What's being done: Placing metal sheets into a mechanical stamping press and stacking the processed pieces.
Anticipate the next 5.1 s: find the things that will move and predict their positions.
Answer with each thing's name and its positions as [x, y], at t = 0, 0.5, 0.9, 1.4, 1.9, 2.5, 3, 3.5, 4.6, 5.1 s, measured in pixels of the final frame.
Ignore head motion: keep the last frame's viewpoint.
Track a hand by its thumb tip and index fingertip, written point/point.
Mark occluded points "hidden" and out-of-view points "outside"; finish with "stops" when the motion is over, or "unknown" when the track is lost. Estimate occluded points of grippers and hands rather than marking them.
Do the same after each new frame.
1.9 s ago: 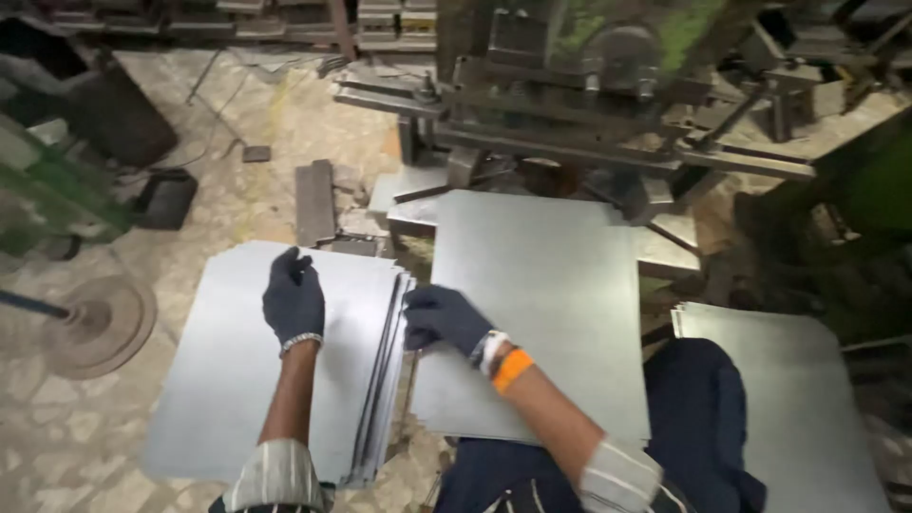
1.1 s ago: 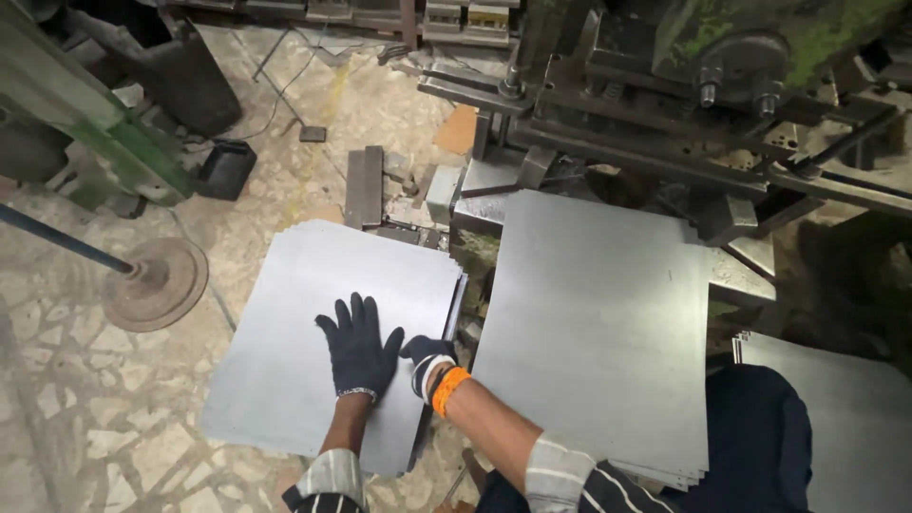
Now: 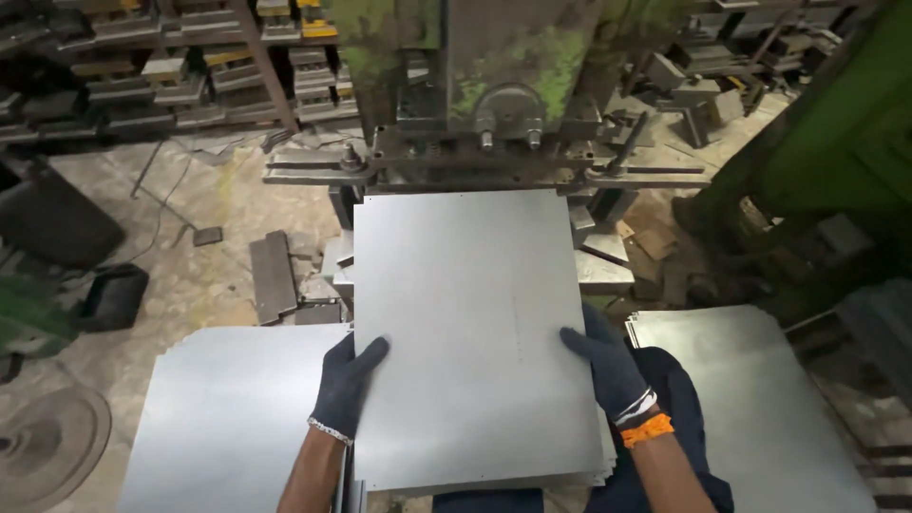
grey metal sheet: [473, 335] [517, 284] [518, 256] [512, 218] [508, 219] [501, 223] [492, 227] [488, 348] [479, 350] [474, 349]
left hand: [383, 347]/[381, 335] [421, 282]/[413, 270] [414, 263]/[408, 252] [422, 221]/[401, 223] [424, 219]/[405, 219] [420, 219]/[403, 220] [426, 217]/[400, 221] [401, 360]/[387, 341] [402, 355]/[383, 351] [328, 349]/[327, 346]
right hand: [568, 337]/[563, 299] [580, 271]/[593, 248] [584, 241]/[594, 225] [562, 207]/[571, 197] [570, 205]/[578, 198] [564, 204]/[570, 197] [561, 206]/[567, 195] [571, 335]/[575, 307] [555, 328]/[569, 306] [373, 365]/[374, 338]

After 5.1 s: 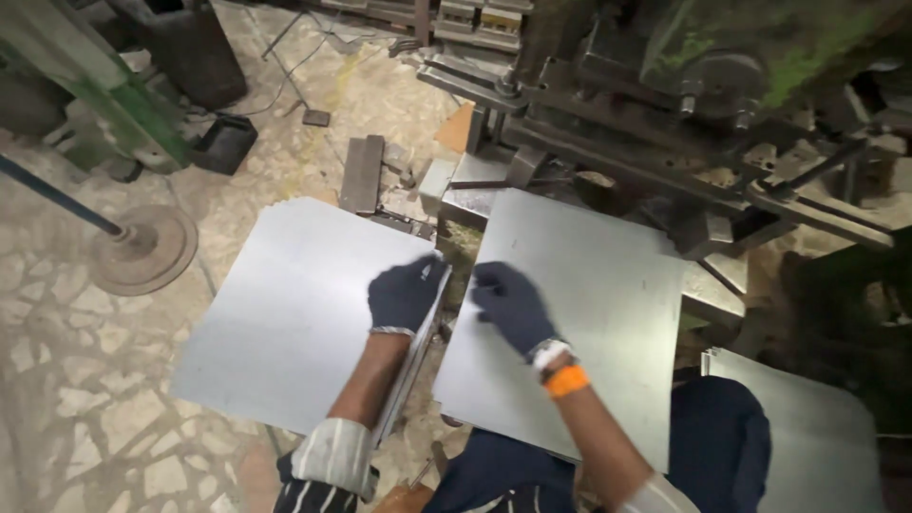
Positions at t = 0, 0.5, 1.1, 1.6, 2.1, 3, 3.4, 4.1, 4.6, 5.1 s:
grey metal sheet: [306, 316] [304, 311] [354, 311] [563, 290] [624, 241] [625, 207] [619, 210] [617, 214] [575, 315] [566, 324]
left hand: [435, 263]/[430, 259] [331, 291]/[295, 271] [323, 266]/[293, 250] [492, 245]/[474, 230] [538, 192]/[525, 184] [565, 175]/[543, 171] [565, 175]/[540, 170] [563, 181]/[541, 164] [530, 260]/[501, 247] [551, 266]/[507, 217]
right hand: [475, 295]/[482, 270] [408, 310]/[419, 316] [412, 275]/[433, 273] [661, 302]/[688, 284] [718, 254]/[731, 243] [709, 205]/[719, 201] [709, 209]/[713, 208] [714, 214]/[730, 202] [673, 311]/[697, 293] [643, 332]/[681, 327]

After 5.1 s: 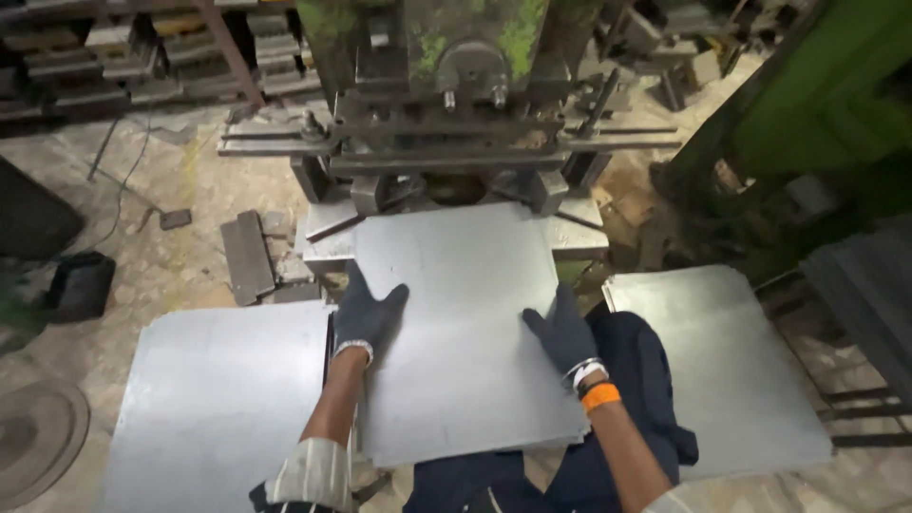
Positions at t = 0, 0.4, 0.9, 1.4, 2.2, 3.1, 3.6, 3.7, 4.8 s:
grey metal sheet: [463, 328] [465, 330] [462, 356] stops
grey metal sheet: [225, 413] [225, 413] [225, 413] [196, 422] [215, 428] [459, 257] [447, 199] stops
left hand: [406, 288]/[352, 259] [400, 299]/[361, 260] [230, 309]/[213, 296] [230, 397]/[185, 393] [191, 392]/[176, 387] [373, 263]/[372, 251] [377, 184]/[362, 183] [375, 182]/[362, 184] [375, 182]/[359, 191]
right hand: [524, 306]/[558, 285] [516, 305]/[557, 285] [286, 364]/[299, 339] [285, 401]/[312, 396] [262, 411]/[280, 402] [528, 230]/[540, 213] [524, 173]/[530, 164] stops

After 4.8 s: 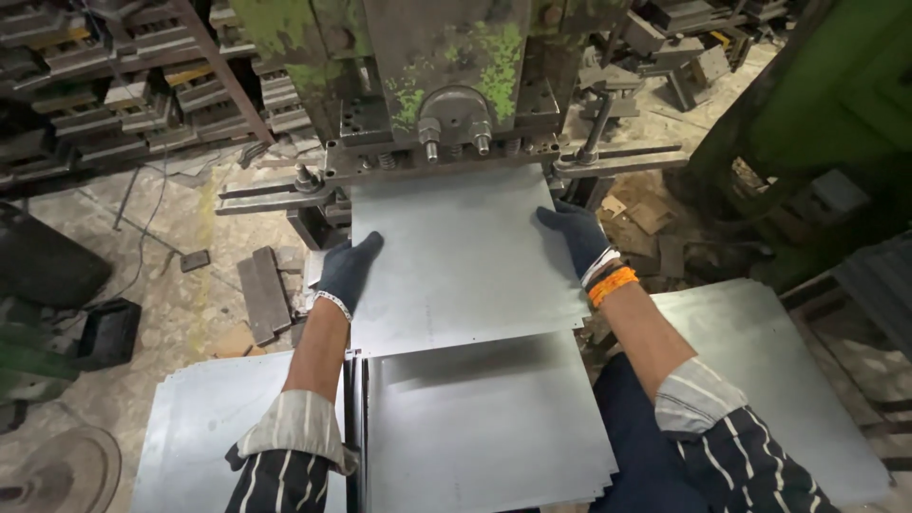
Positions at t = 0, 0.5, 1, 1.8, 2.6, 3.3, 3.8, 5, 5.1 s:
grey metal sheet: [462, 242] [461, 242] [467, 330] [474, 421] stops
grey metal sheet: [221, 435] [221, 435] [221, 435] [221, 435] outside [370, 393] [454, 296] [442, 253] [442, 255]
left hand: [384, 238]/[369, 245] [384, 234]/[368, 247] [387, 319]/[373, 318] [245, 342]/[232, 331] [212, 454]/[176, 465] [325, 387]/[320, 373] [390, 291]/[377, 283] [381, 248]/[369, 252] [380, 249]/[368, 253]
right hand: [539, 214]/[546, 201] [537, 213]/[544, 203] [548, 281]/[563, 260] [369, 376]/[367, 353] [301, 469]/[307, 461] [486, 320]/[504, 283] [543, 251]/[556, 228] [527, 221]/[533, 217] [527, 222]/[533, 219]

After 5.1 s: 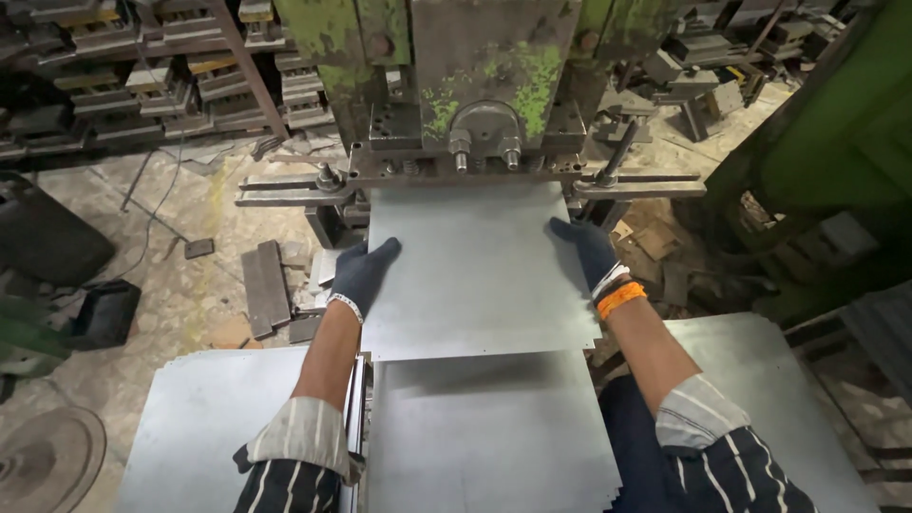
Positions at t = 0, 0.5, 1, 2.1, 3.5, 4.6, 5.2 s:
grey metal sheet: [477, 251] [472, 250] [484, 347] [483, 380] stops
grey metal sheet: [225, 435] [225, 435] [225, 435] [225, 435] [368, 381] [475, 225] [472, 231]
left hand: [401, 242]/[386, 245] [401, 239]/[386, 242] [407, 332]/[384, 318] [348, 342]/[330, 330] [286, 414]/[266, 411] [403, 224]/[389, 225] [397, 219]/[385, 224]
right hand: [553, 227]/[558, 225] [547, 220]/[555, 218] [550, 306]/[566, 282] [383, 364]/[382, 332] [455, 332]/[450, 319] [553, 198]/[559, 194] [548, 196]/[556, 191]

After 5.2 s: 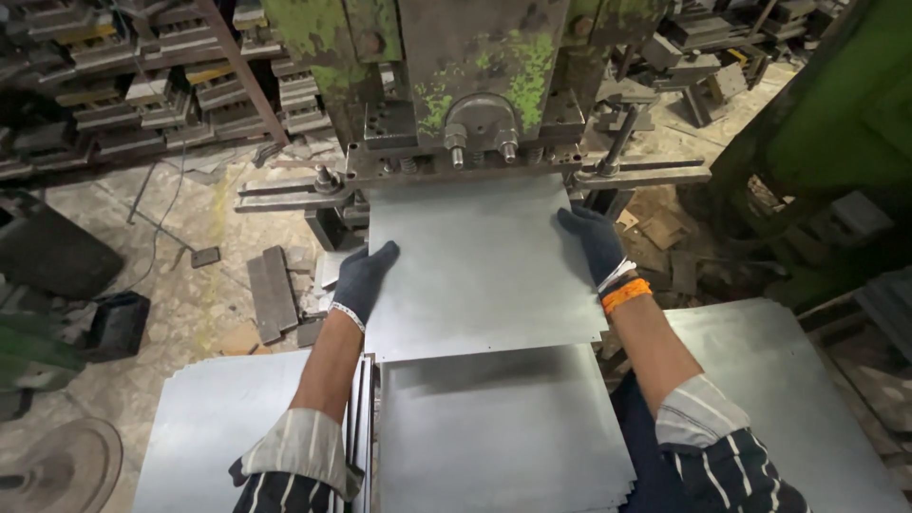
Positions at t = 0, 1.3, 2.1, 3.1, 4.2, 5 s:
grey metal sheet: [477, 249] [481, 281] [488, 390] [495, 457] stops
grey metal sheet: [239, 435] [239, 435] [239, 435] [216, 494] [415, 350] [474, 254]
left hand: [397, 243]/[385, 246] [409, 268]/[386, 257] [423, 348]/[379, 324] [260, 445]/[218, 442] [350, 338]/[339, 336] [402, 248]/[386, 246]
right hand: [558, 212]/[567, 205] [555, 240]/[564, 216] [574, 319]/[576, 315] [345, 425]/[351, 415] [509, 306]/[536, 273] [547, 225]/[555, 211]

